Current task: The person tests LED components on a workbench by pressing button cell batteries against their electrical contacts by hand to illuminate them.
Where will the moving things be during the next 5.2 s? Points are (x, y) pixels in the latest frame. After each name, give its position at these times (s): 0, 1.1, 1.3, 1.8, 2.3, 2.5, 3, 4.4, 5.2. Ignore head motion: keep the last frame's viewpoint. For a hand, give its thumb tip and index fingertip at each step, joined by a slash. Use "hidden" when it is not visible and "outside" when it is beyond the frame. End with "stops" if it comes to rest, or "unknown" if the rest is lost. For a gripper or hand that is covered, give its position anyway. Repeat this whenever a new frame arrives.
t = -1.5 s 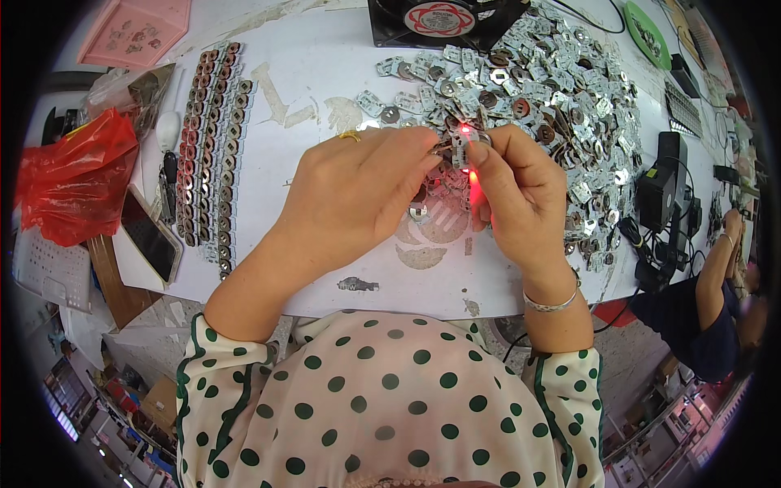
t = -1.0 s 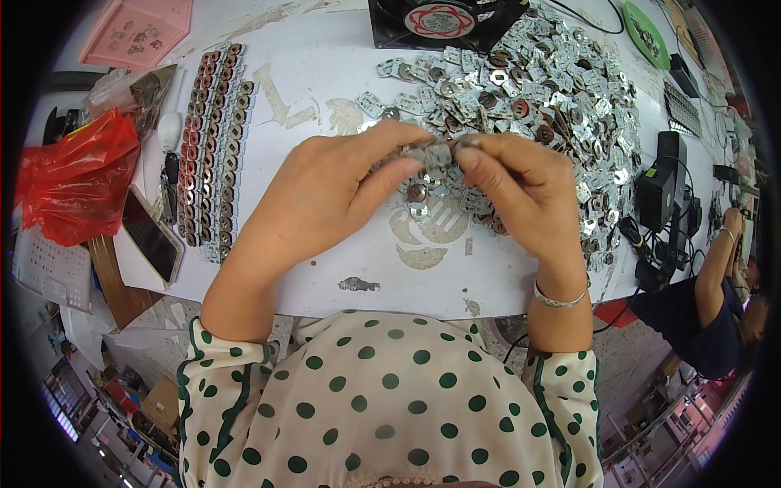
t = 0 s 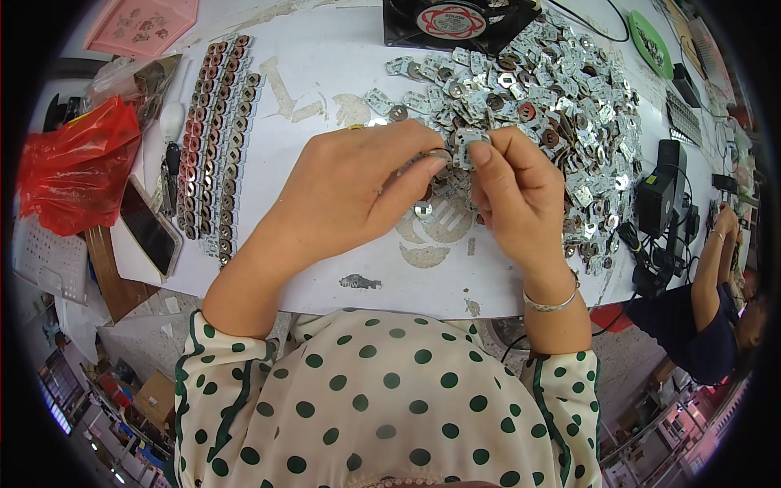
button cell battery: (480, 140) (480, 158) (461, 185) (476, 149) (485, 144) (500, 133) (610, 129) (553, 203) (472, 138)
short strip of LED boards: (430, 156) (417, 168) (421, 190) (449, 156) (455, 155) (426, 149) (548, 128) (444, 175) (394, 150)
left hand: (430, 167)/(433, 147) (423, 181)/(427, 151) (417, 204)/(415, 179) (426, 171)/(432, 151) (431, 170)/(446, 146) (425, 159)/(441, 136) (522, 150)/(540, 135) (439, 186)/(449, 149) (405, 166)/(409, 134)
right hand: (473, 151)/(470, 171) (480, 173)/(480, 164) (461, 197)/(465, 200) (470, 159)/(480, 180) (476, 151)/(489, 176) (503, 144)/(514, 155) (612, 133)/(612, 131) (568, 206)/(561, 199) (481, 138)/(480, 133)

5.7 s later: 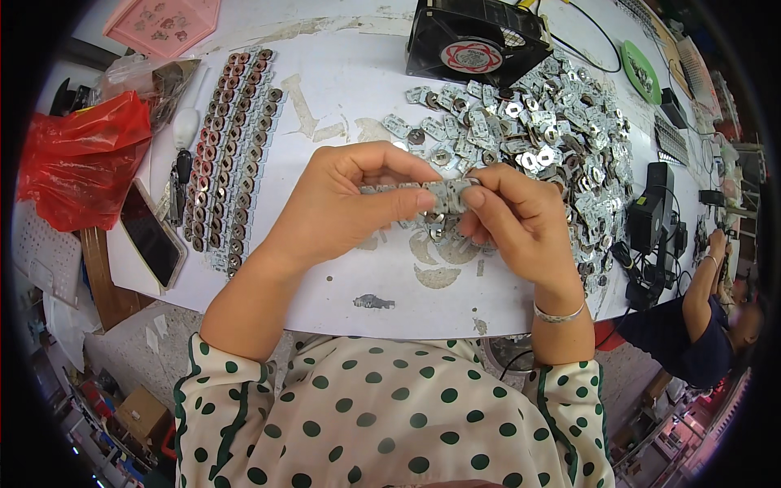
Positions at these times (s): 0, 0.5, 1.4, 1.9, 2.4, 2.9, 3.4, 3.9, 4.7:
button cell battery: (470, 184) (481, 169) (482, 163) (489, 164) (474, 190) (479, 164) (483, 163) (477, 179) (479, 166)
short strip of LED boards: (417, 192) (433, 183) (436, 171) (428, 178) (414, 190) (424, 178) (449, 178) (424, 177) (451, 175)
left hand: (423, 205)/(426, 184) (431, 194)/(438, 172) (431, 179)/(441, 157) (441, 190)/(439, 166) (433, 202)/(427, 184) (433, 193)/(435, 170) (435, 192)/(445, 172) (436, 185)/(433, 163) (428, 190)/(436, 169)
right hand: (469, 193)/(466, 204) (475, 174)/(475, 186) (479, 166)/(478, 185) (492, 175)/(491, 171) (472, 197)/(465, 201) (474, 170)/(473, 191) (481, 166)/(477, 187) (479, 190)/(470, 184) (477, 170)/(474, 194)

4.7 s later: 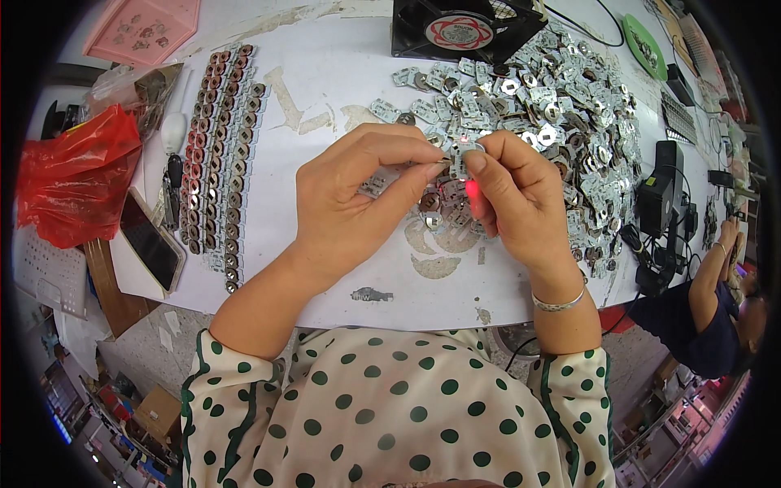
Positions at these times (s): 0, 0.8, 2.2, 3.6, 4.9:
left hand: (420, 176)/(426, 155) (418, 169)/(425, 150) (432, 161)/(430, 141) (419, 170)/(423, 145) (433, 172)/(432, 149)
right hand: (471, 153)/(470, 178) (473, 151)/(470, 176) (491, 159)/(482, 157) (473, 155)/(472, 181) (481, 168)/(481, 168)

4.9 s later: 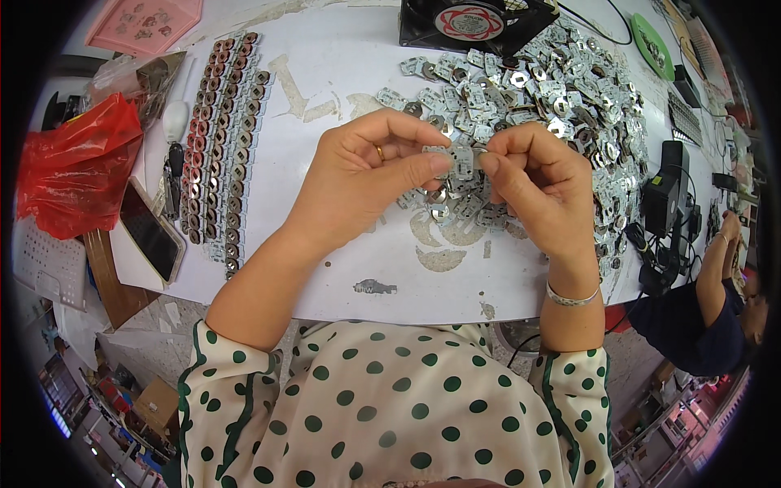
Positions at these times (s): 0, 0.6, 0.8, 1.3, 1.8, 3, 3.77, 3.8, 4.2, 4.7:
button cell battery: (483, 152) (483, 167) (489, 136) (487, 141) (471, 156) (497, 140) (550, 115) (547, 117) (476, 193) hidden
short strip of LED boards: (449, 160) (451, 185) (459, 155) (462, 155) (449, 159) (480, 154) hidden hidden hidden hidden
long strip of LED boards: (240, 166) (240, 166) (240, 166) (240, 166) (240, 166) (240, 166) (235, 171) (235, 181) (291, 146) (374, 187)
left hand: (441, 164)/(440, 140) (438, 180)/(435, 158) (438, 173)/(443, 143) (431, 168)/(442, 145) (437, 165)/(443, 141) (461, 181)/(464, 153) (235, 120)/(223, 75) (230, 117)/(217, 70) (184, 119)/(165, 83) (204, 144)/(64, 203)
right hand: (489, 161)/(489, 161) (484, 160)/(473, 184) (486, 144)/(478, 166) (481, 147)/(478, 170) (478, 165)/(470, 163) (500, 144)/(497, 160) (549, 119)/(552, 119) (540, 125)/(541, 123) (455, 206)/(429, 200) (443, 153)/(405, 157)

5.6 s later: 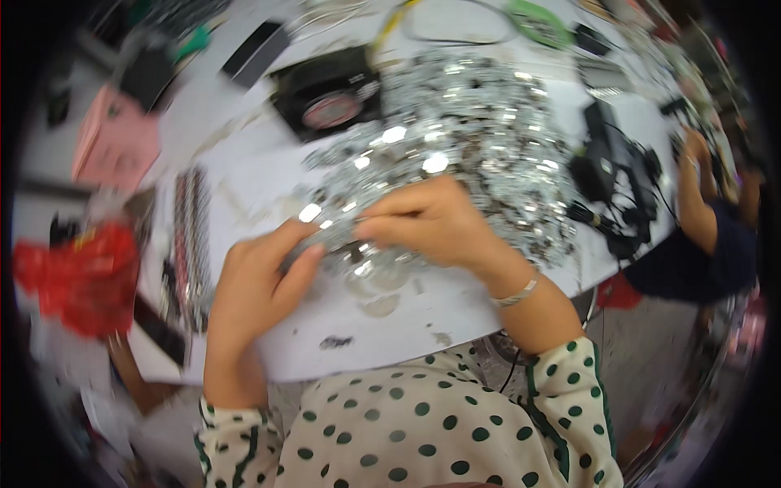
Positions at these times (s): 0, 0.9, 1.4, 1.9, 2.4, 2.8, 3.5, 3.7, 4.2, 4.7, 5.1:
long strip of LED boards: (327, 232) (227, 291) (248, 285) (274, 246) (264, 250) (231, 291) (228, 297) (228, 293) (230, 293) (243, 288) (326, 242)
left hand: (317, 251)/(317, 234) (334, 249)/(329, 233) (342, 253)/(344, 235) (362, 212)/(352, 201) (346, 248)/(350, 235) (328, 268)/(328, 259) (325, 249)/(323, 238) (325, 245)/(323, 235) (333, 248)/(325, 223) (361, 257)/(347, 216) (339, 250)/(333, 227)
right hand: (367, 232)/(367, 231) (362, 223)/(371, 231) (384, 209)/(390, 222) (410, 168)/(419, 149) (409, 207)/(410, 195) (358, 245)/(362, 246) (356, 235)/(370, 242) (357, 231)/(372, 245) (363, 218)/(377, 238) (384, 192)/(394, 221) (368, 223)/(380, 222)

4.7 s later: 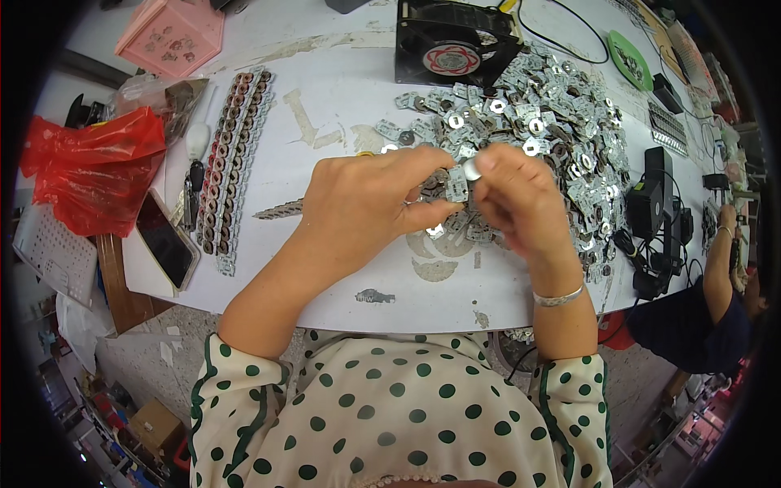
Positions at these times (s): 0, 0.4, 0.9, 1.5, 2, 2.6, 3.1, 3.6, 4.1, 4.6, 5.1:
button cell battery: (472, 170) (462, 170) (452, 191) (462, 178) (464, 169) (461, 166) (461, 201) (466, 173) (460, 164) (456, 175) (466, 189)
long strip of LED boards: (293, 209) (410, 184) (387, 203) (393, 200) (290, 205) (419, 176) (394, 210) (292, 206) (293, 183) (410, 188) (401, 210)
left hand: (438, 212)/(442, 163) (421, 197)/(420, 171) (402, 214)/(403, 202) (418, 208)/(421, 193) (419, 183)/(425, 160) (407, 187)/(410, 176) (418, 216)/(425, 215) (418, 182)/(421, 166) (402, 186)/(425, 155) (414, 194)/(410, 187) (427, 216)/(429, 212)
right hand: (490, 153)/(490, 186) (464, 178)/(471, 182) (459, 199)/(461, 203) (460, 185)/(458, 206) (461, 173)/(463, 194) (464, 175)/(466, 177) (460, 194)/(460, 222) (461, 178)/(466, 200) (464, 172)/(469, 178) (465, 181)/(463, 178) (463, 188)/(459, 206)

